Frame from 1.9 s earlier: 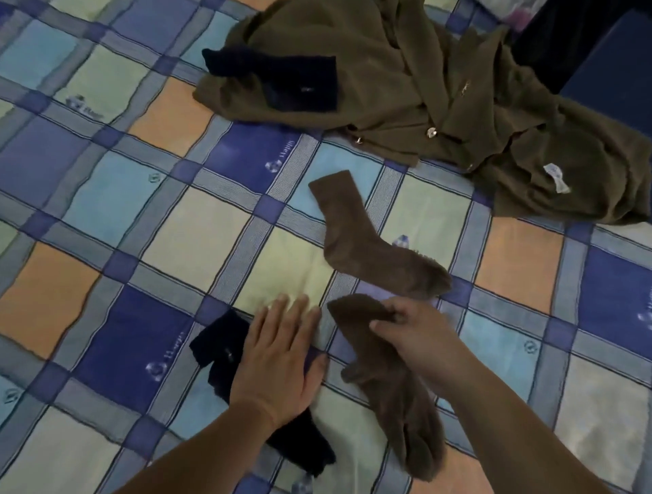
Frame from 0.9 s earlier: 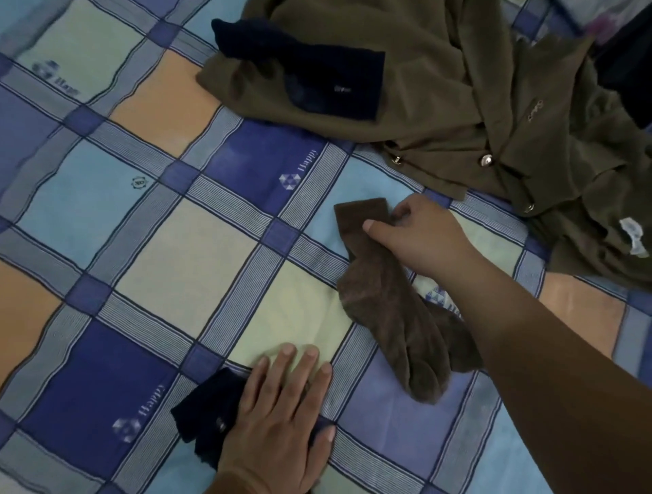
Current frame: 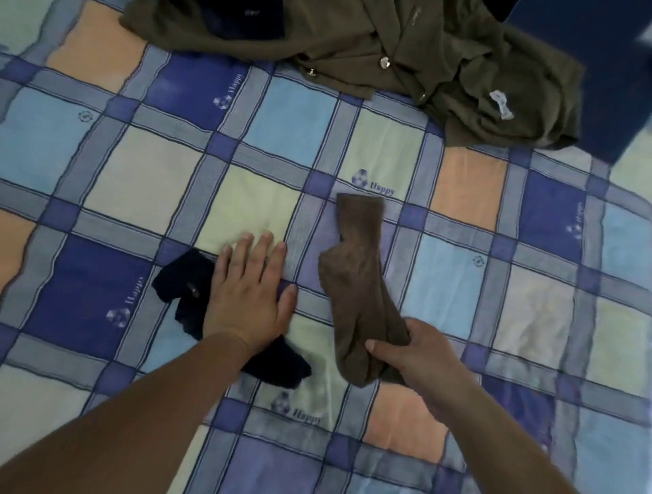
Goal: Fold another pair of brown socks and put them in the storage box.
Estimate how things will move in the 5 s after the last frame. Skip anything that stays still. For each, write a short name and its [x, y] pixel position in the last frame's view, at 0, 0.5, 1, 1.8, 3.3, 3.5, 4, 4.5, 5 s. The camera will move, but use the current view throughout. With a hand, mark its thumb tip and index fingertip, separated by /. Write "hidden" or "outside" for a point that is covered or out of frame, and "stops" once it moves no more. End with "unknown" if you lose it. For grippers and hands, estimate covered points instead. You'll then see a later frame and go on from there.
brown sock: [354, 287] [361, 343] [368, 352] [380, 339] [484, 319] [475, 322] [459, 334] [457, 330] [481, 326]
brown sock: [391, 321] [397, 427] hidden hidden hidden hidden hidden hidden hidden
left hand: [290, 287]/[275, 246] [290, 341]/[279, 295] [291, 341]/[281, 293] [384, 397]/[381, 389] [486, 366]/[501, 333] [461, 390]/[486, 355] [449, 339]/[434, 344] [460, 343]/[435, 327] [478, 338]/[486, 319]
right hand: [365, 347]/[371, 339] [352, 425]/[370, 428] [382, 432]/[396, 439] [396, 279]/[391, 273] [548, 358]/[474, 322] [524, 329]/[470, 314] [491, 332]/[459, 325] [464, 333]/[464, 334] [482, 343]/[464, 332]

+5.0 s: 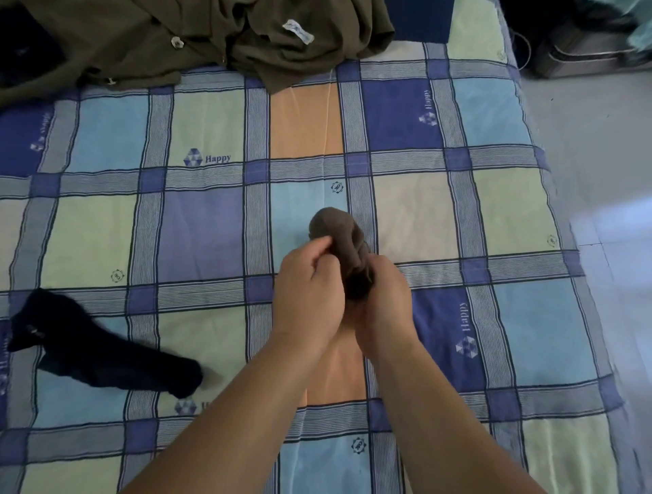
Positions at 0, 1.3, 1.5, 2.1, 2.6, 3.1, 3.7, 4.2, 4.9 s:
brown sock: [343, 244] outside outside hidden hidden hidden hidden hidden hidden
left hand: [330, 257]/[339, 235] outside unknown
right hand: [356, 261]/[343, 259] outside outside unknown

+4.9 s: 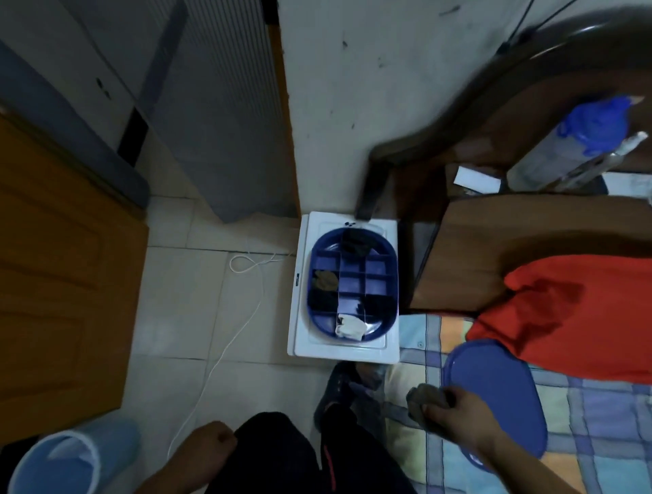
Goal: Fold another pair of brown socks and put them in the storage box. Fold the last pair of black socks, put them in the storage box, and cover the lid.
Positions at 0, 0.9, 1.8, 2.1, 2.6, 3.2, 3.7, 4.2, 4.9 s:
brown sock: [426, 405] [345, 277] [342, 282] [343, 281] [348, 279] [345, 281] [343, 280] [353, 283] [353, 283]
left hand: [231, 439]/[229, 451] [310, 270]/[318, 270] [310, 270]/[316, 268] [310, 270]/[316, 269] [310, 270]/[316, 268] [309, 270]/[317, 269] [310, 269]/[316, 268] [316, 293]/[304, 281] [252, 359]/[242, 364]
right hand: [426, 413]/[436, 415] [352, 284]/[351, 266] [340, 288]/[350, 278] [349, 284]/[353, 281] [352, 285]/[363, 267] [351, 285]/[351, 277] [339, 299]/[350, 275] [348, 299]/[361, 285] [380, 423]/[381, 444]

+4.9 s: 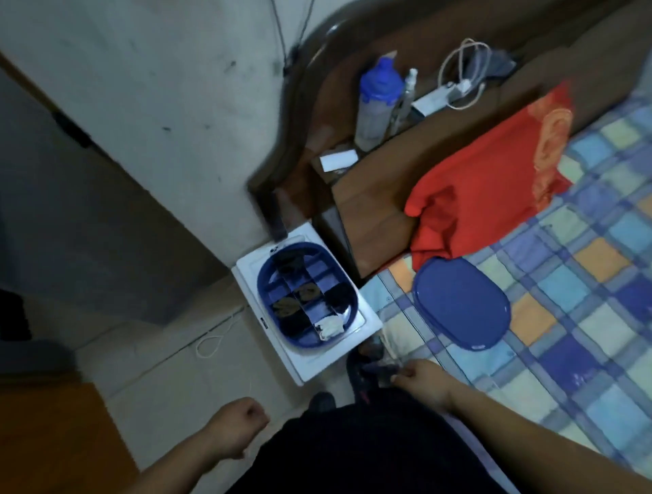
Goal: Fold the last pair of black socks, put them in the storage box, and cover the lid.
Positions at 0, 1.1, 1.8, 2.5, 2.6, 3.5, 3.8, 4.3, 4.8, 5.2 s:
left hand: [267, 414]/[262, 425] outside outside outside outside outside outside outside outside outside
right hand: [391, 379]/[401, 393] outside outside outside outside outside outside outside outside outside

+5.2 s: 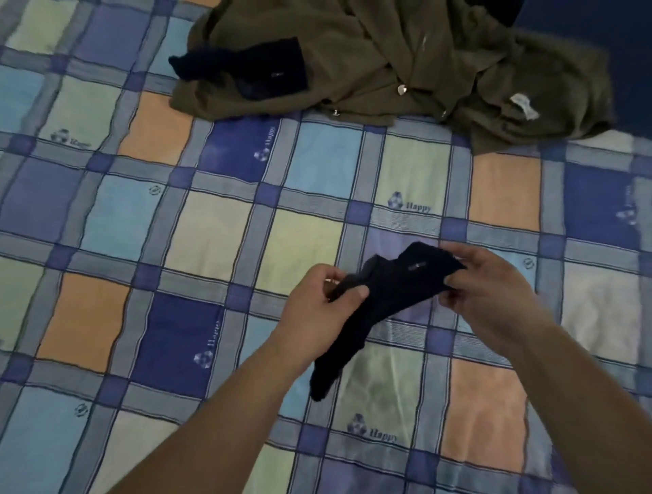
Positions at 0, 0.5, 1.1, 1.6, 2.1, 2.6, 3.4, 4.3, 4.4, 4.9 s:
black sock: [379, 293] [418, 302] [421, 310] [421, 310] [421, 310] [421, 310] [421, 310] [421, 310] [421, 310] hidden
black sock: [250, 67] [250, 67] [250, 67] [246, 71] [262, 66] [412, 231] [425, 318] [422, 280] [419, 277] [418, 316]
left hand: [364, 287]/[350, 279] [368, 334]/[368, 330] [277, 237]/[253, 212] [280, 247]/[258, 218] [279, 244]/[257, 215] [337, 262]/[312, 212] [344, 309]/[337, 310] [326, 285]/[344, 272] [323, 292]/[340, 275] [348, 341]/[348, 334]
right hand: [444, 283]/[437, 255] [485, 285]/[486, 296] [414, 197]/[425, 185] [276, 75]/[298, 69] [267, 61]/[263, 52] [434, 228]/[400, 219] [493, 303]/[498, 308] [522, 276]/[518, 267] [520, 276]/[517, 267] [492, 305]/[502, 306]

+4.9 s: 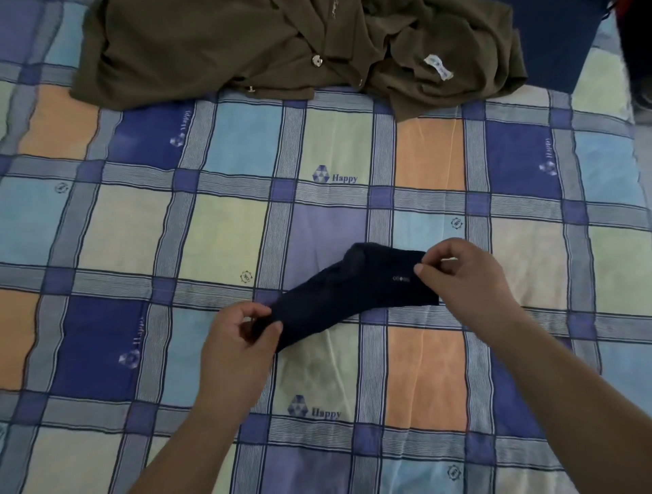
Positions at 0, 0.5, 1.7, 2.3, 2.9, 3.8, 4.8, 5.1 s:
black sock: [346, 287] [350, 288] [423, 258] [416, 249] [399, 267] outside hidden hidden
left hand: [275, 322]/[270, 314] [292, 317]/[276, 315] [401, 228]/[405, 249] [409, 276]/[426, 276] [368, 267]/[359, 259] outside unknown
right hand: [416, 266]/[424, 266] [409, 268]/[430, 272] [445, 251]/[406, 244] [411, 246]/[399, 250] [414, 250]/[410, 255] outside outside unknown

